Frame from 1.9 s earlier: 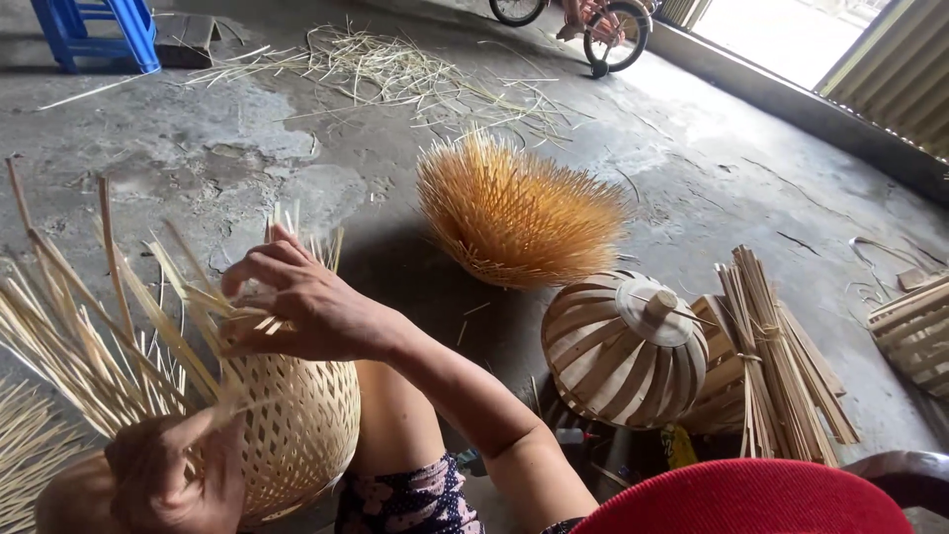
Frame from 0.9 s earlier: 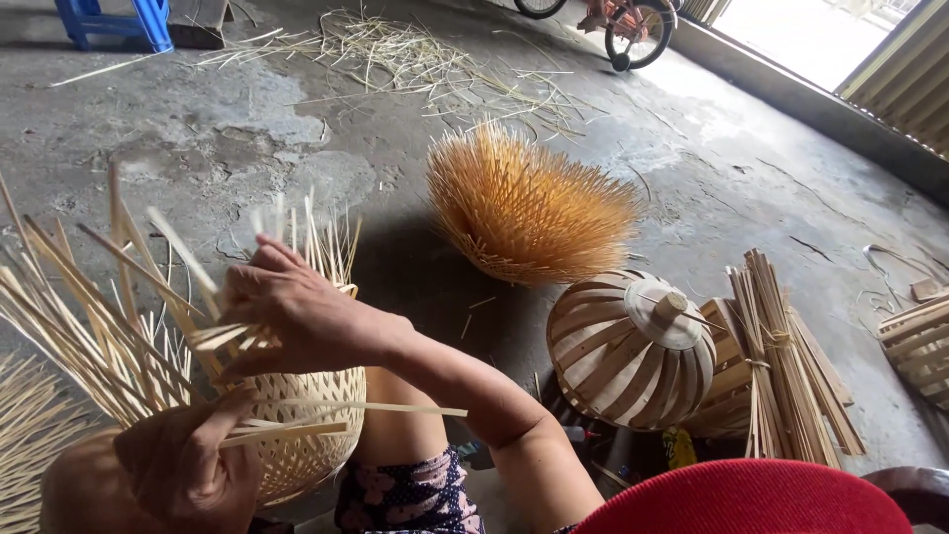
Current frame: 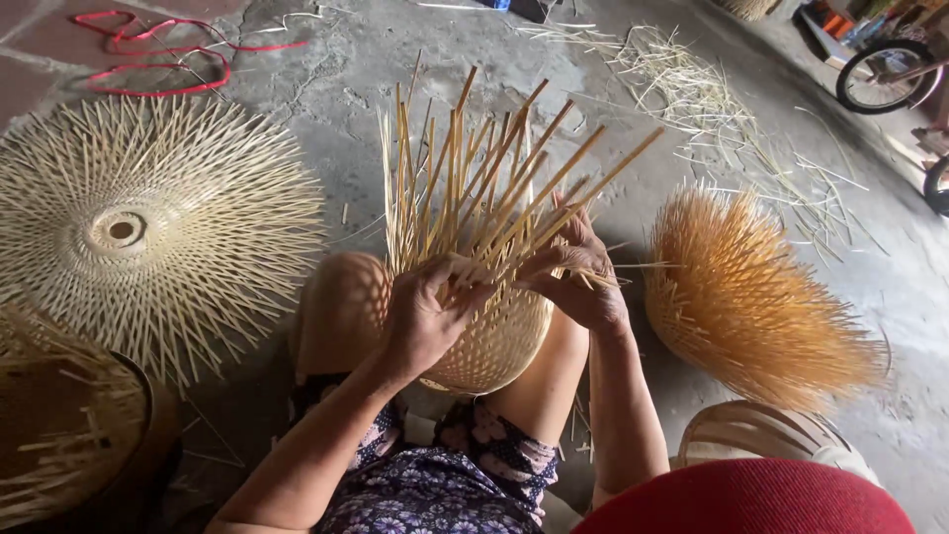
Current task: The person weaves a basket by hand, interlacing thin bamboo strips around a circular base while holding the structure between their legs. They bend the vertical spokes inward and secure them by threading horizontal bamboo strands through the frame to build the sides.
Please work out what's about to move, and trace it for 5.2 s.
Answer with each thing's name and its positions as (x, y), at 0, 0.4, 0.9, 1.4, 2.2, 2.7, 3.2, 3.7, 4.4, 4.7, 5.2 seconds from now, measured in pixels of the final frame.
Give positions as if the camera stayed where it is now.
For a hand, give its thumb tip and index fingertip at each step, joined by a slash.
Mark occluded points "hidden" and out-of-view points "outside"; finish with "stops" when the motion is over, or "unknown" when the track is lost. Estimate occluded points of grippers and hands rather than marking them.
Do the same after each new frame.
partly woven pale bamboo basket: (477, 304) (492, 304) (493, 312) stops
left hand: (490, 291)/(482, 278) (494, 295)/(485, 282) (504, 302)/(498, 291) (461, 310)/(460, 302) (507, 302)/(510, 303) (509, 285)/(507, 274) (508, 286)/(500, 280) (507, 292)/(496, 281) (508, 298)/(502, 282) (502, 299)/(497, 292) (466, 265)/(457, 230)
right hand: (515, 290)/(527, 273) (545, 244)/(555, 233) (535, 241)/(540, 236) (495, 270)/(504, 246) (507, 286)/(523, 271) (534, 262)/(549, 245) (528, 264)/(550, 212) (533, 288)/(549, 258) (562, 247)/(567, 244) (584, 230)/(586, 234) (577, 226)/(568, 227)

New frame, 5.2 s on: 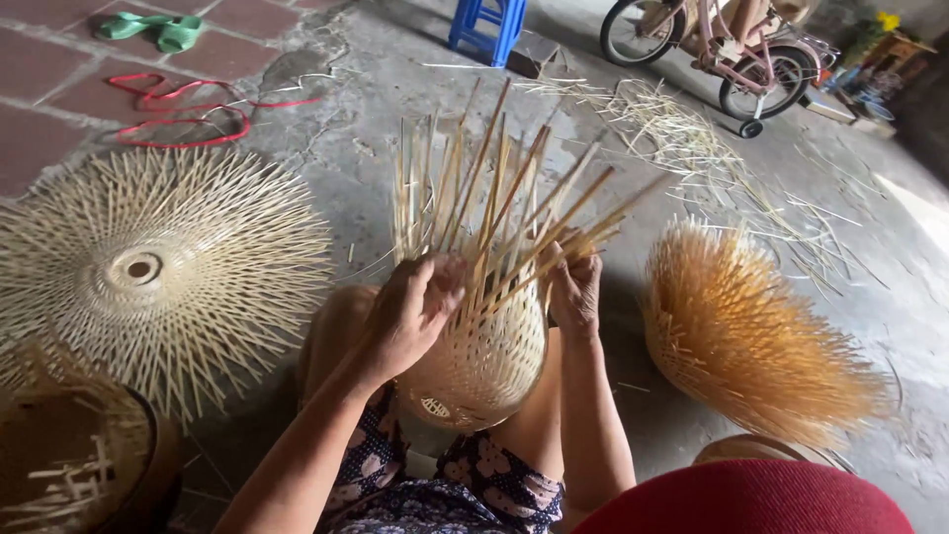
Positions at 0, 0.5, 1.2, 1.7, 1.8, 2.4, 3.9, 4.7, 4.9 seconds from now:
left hand: (454, 292)/(444, 259) (494, 323)/(491, 295) (487, 323)/(483, 314) (492, 325)/(485, 318) (493, 326)/(484, 318) (494, 324)/(485, 321) (476, 305)/(477, 286) (468, 301)/(466, 273) (457, 293)/(449, 277)
right hand: (556, 251)/(548, 253) (559, 250)/(556, 253) (529, 261)/(534, 250) (527, 282)/(531, 252) (517, 283)/(531, 254) (505, 292)/(518, 263) (570, 246)/(572, 250) (551, 253)/(547, 246) (550, 256)/(544, 258)

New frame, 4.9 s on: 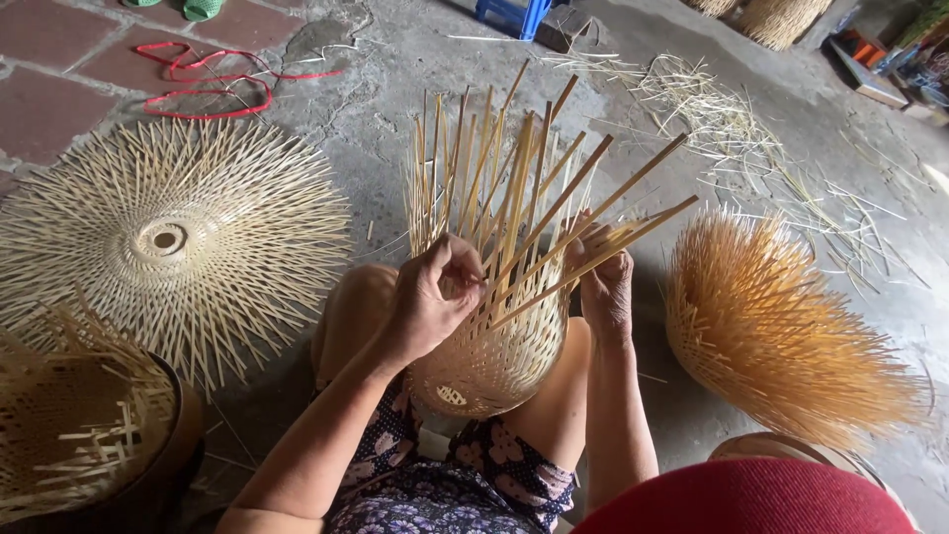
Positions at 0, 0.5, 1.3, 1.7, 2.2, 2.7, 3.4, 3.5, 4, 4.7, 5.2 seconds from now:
left hand: (479, 279)/(473, 262) (500, 320)/(505, 258) (508, 325)/(509, 300) (513, 314)/(511, 290) (514, 320)/(513, 294) (509, 318)/(503, 307) (508, 316)/(499, 311) (505, 312)/(499, 312) (507, 314)/(498, 312) (502, 321)/(497, 305) (508, 308)/(508, 289)
right hand: (577, 245)/(570, 247) (573, 249)/(573, 235) (564, 255)/(566, 254) (574, 262)/(590, 217) (536, 260)/(561, 256) (522, 273)/(536, 252) (511, 290)/(517, 283) (508, 298)/(522, 280) (499, 288)/(522, 279) (537, 270)/(547, 248) (566, 238)/(569, 235)

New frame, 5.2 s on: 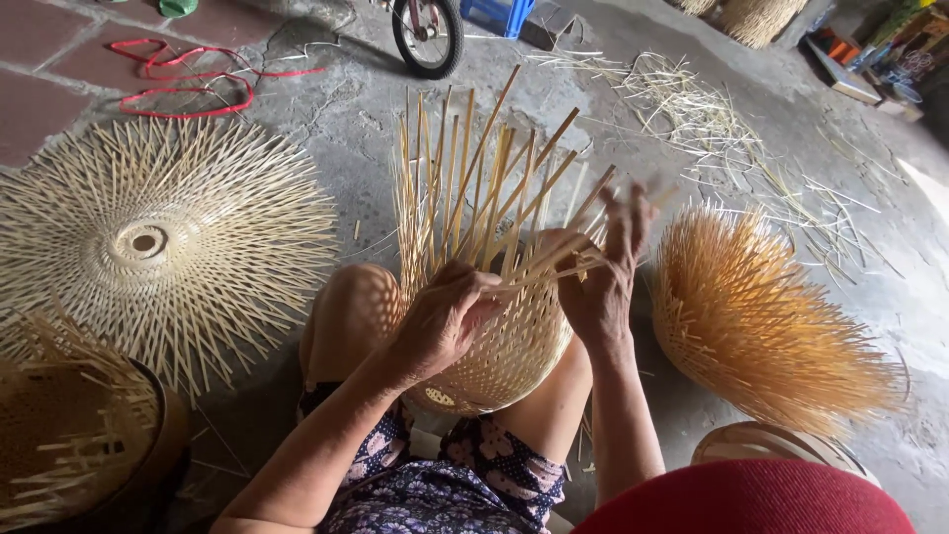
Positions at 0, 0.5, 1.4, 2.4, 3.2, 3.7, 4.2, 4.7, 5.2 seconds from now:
left hand: (501, 310)/(500, 290) (483, 306)/(505, 276) (504, 309)/(505, 288) (513, 312)/(509, 306) (507, 305)/(517, 312) (503, 300)/(490, 289) (504, 311)/(499, 296) (504, 296)/(495, 296) (509, 304)/(505, 299)
right hand: (557, 238)/(560, 234) (564, 239)/(551, 226) (549, 264)/(563, 219) (539, 249)/(561, 241) (507, 283)/(519, 268) (534, 296)/(540, 278) (545, 255)/(553, 246) (561, 247)/(562, 241) (573, 251)/(571, 248)

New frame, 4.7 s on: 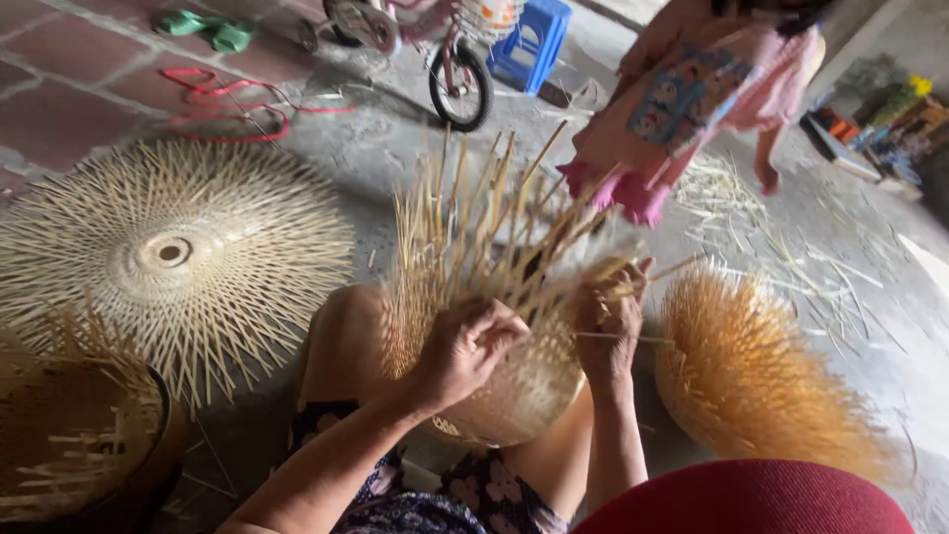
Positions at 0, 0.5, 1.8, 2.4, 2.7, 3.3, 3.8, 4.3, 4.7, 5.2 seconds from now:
partly woven pale bamboo basket: (492, 353) (492, 356) (474, 354) (489, 364) (481, 362) (479, 365) (470, 369) (480, 367) (486, 363) (481, 359)
left hand: (520, 330)/(512, 329) (525, 338)/(522, 333) (460, 337)/(462, 333) (506, 352)/(508, 349) (516, 348)/(514, 339) (511, 340)/(502, 325) (508, 335)/(506, 328) (512, 341)/(510, 336) (487, 351)/(489, 323) (470, 317)/(472, 309)
right hand: (577, 289)/(579, 284) (587, 294)/(585, 292) (583, 321)/(547, 247) (524, 341)/(537, 315) (535, 336)/(542, 320) (531, 329)/(541, 310) (535, 341)/(547, 335) (558, 298)/(567, 295) (547, 301)/(554, 302) (586, 290)/(583, 293)

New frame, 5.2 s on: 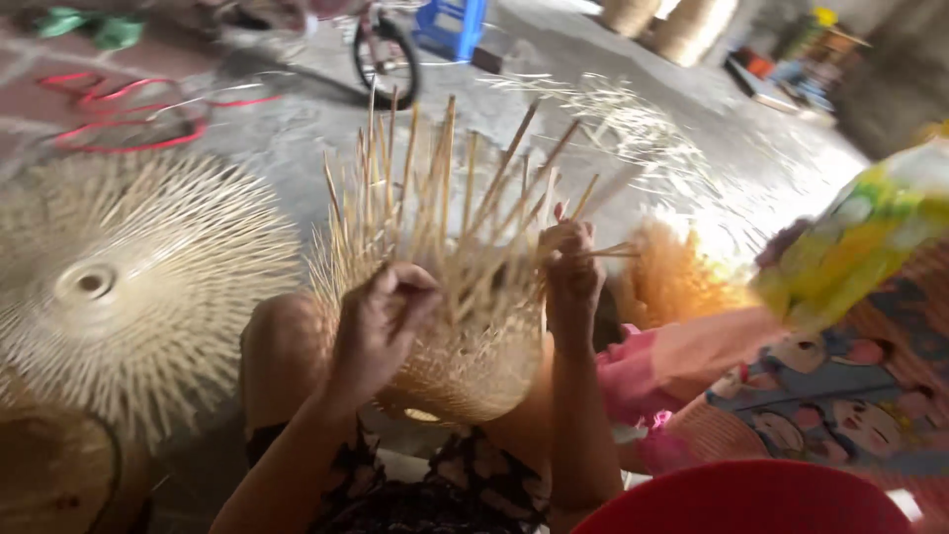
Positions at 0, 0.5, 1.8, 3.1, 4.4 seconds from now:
left hand: (434, 293)/(435, 286) (452, 302)/(455, 286) (475, 333)/(468, 322) (473, 333)/(478, 332) (473, 318)/(462, 302)
right hand: (545, 249)/(542, 253) (528, 258)/(527, 245) (510, 264)/(515, 238) (466, 290)/(482, 263) (497, 252)/(512, 232)

